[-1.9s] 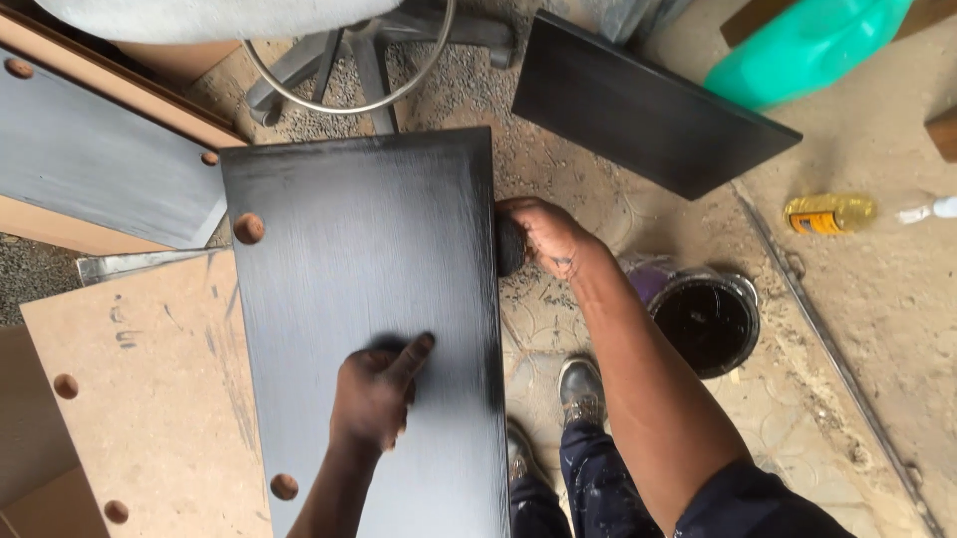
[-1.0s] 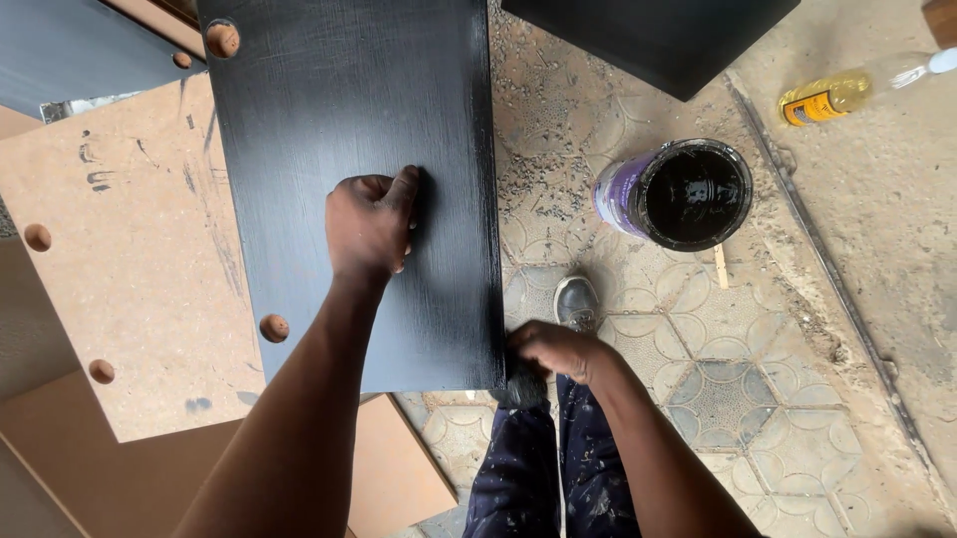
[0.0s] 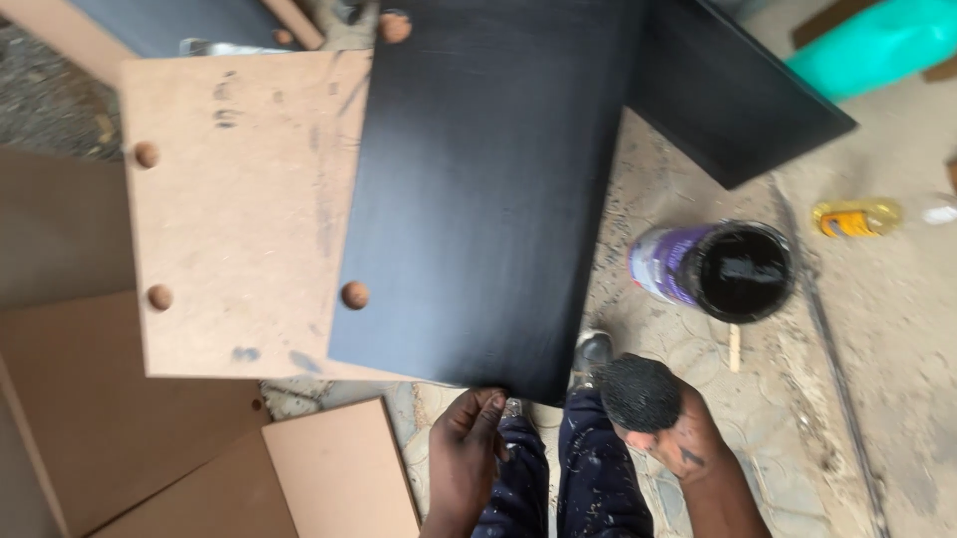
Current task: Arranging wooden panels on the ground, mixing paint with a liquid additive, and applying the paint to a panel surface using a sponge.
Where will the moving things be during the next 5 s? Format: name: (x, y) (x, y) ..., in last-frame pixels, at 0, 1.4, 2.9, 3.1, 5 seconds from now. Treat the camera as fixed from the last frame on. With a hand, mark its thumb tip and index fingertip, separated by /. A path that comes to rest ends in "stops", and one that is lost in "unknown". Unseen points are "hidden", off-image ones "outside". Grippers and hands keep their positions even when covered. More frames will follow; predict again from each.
black painted panel with two round holes: (478, 187) (451, 212) (363, 162) (154, 263) hidden
round paint-soaked sponge: (640, 395) (454, 325) (813, 376) (534, 436) (259, 490)
left hand: (497, 401)/(510, 402) (330, 313)/(332, 300) (459, 443)/(394, 359) (286, 490)/(293, 459) unknown
right hand: (646, 372)/(624, 382) (471, 323)/(448, 323) (864, 402)/(801, 351) (595, 469)/(521, 429) (277, 524)/(281, 455)

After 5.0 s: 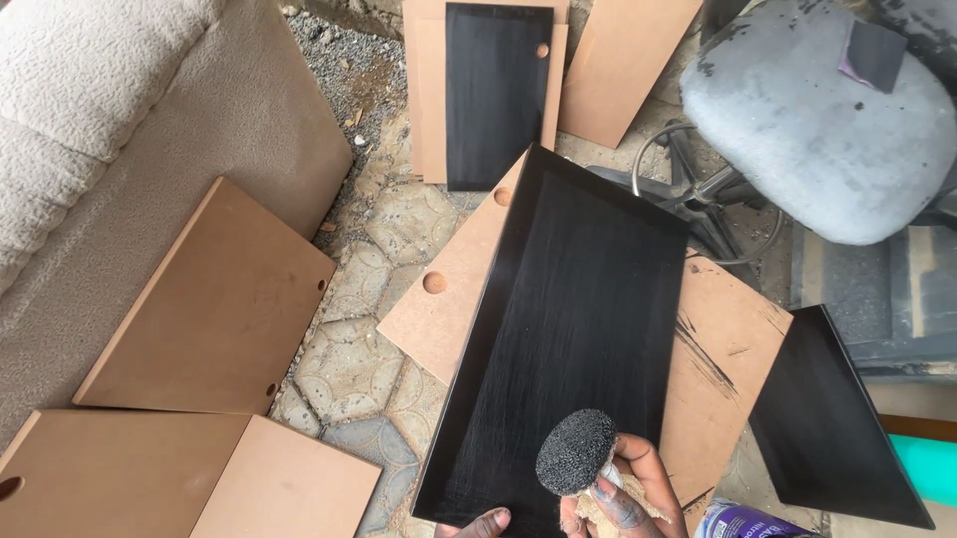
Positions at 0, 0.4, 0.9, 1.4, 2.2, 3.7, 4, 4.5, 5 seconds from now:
black painted panel with two round holes: hidden (555, 318) (580, 316) (806, 329) (776, 328) (763, 337) (755, 335) (777, 342) (750, 340)
round paint-soaked sponge: (577, 454) (628, 450) (685, 477) (909, 528) outside (826, 497) (840, 450) (911, 350) (731, 255)
right hand: (612, 488)/(596, 441) (657, 499)/(645, 445) (712, 514)/(678, 476) outside/(881, 521) outside (787, 492)/(824, 489) (813, 471)/(849, 444) (893, 382)/(924, 337) (737, 275)/(720, 245)

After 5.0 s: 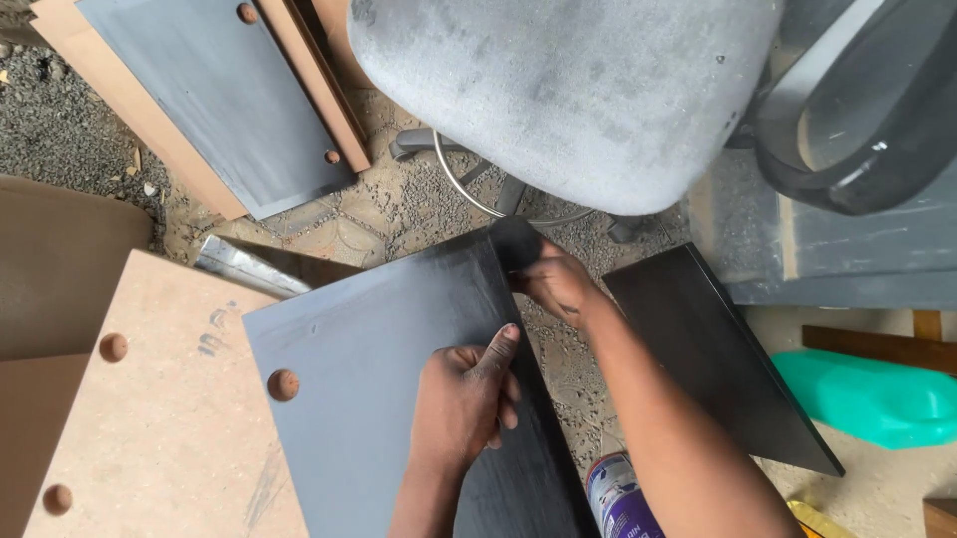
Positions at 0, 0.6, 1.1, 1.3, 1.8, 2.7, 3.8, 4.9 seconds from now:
black painted panel with two round holes: (426, 441) (430, 416) (427, 415) (429, 414) (415, 401) (494, 400) (431, 437) (412, 445)
round paint-soaked sponge: (514, 244) (482, 254) (529, 257) (558, 262) outside outside outside outside
left hand: (511, 330)/(508, 402) (505, 327)/(503, 396) (499, 328)/(501, 395) (491, 349)/(504, 405) outside/(309, 534) outside/(379, 517) outside outside
right hand: (521, 273)/(504, 231) (485, 248)/(469, 233) (529, 250)/(511, 240) (562, 269)/(548, 237) outside outside outside outside

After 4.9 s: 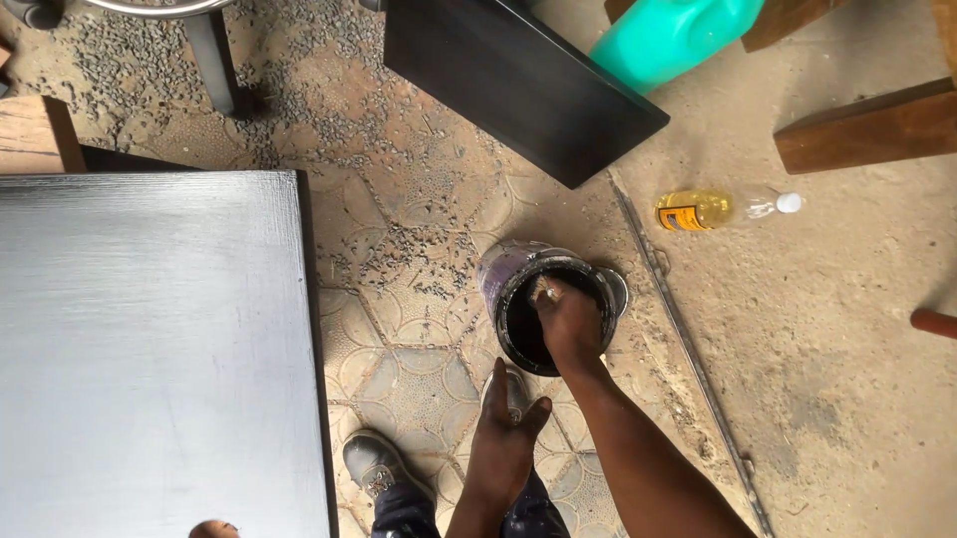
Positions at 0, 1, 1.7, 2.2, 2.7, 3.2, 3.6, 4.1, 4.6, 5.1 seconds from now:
round paint-soaked sponge: (544, 293) (527, 323) (520, 321) (518, 316) (532, 303) (541, 317) (542, 312) (492, 403) (421, 360) (416, 388)
left hand: (544, 404)/(500, 363) (473, 365)/(496, 353) (453, 371)/(490, 353) (447, 374)/(492, 353) (457, 372)/(501, 348) (456, 362)/(499, 345) (451, 365)/(496, 345) (442, 481)/(448, 524) (252, 354)/(262, 467) (248, 355)/(267, 449)
right hand: (541, 301)/(548, 280) (538, 313)/(529, 312) (532, 307)/(518, 306) (537, 304)/(524, 311) (550, 310)/(536, 308) (561, 317)/(558, 309) (558, 307)/(550, 320) (517, 385)/(487, 377) (443, 361)/(439, 348) (434, 393)/(431, 389)

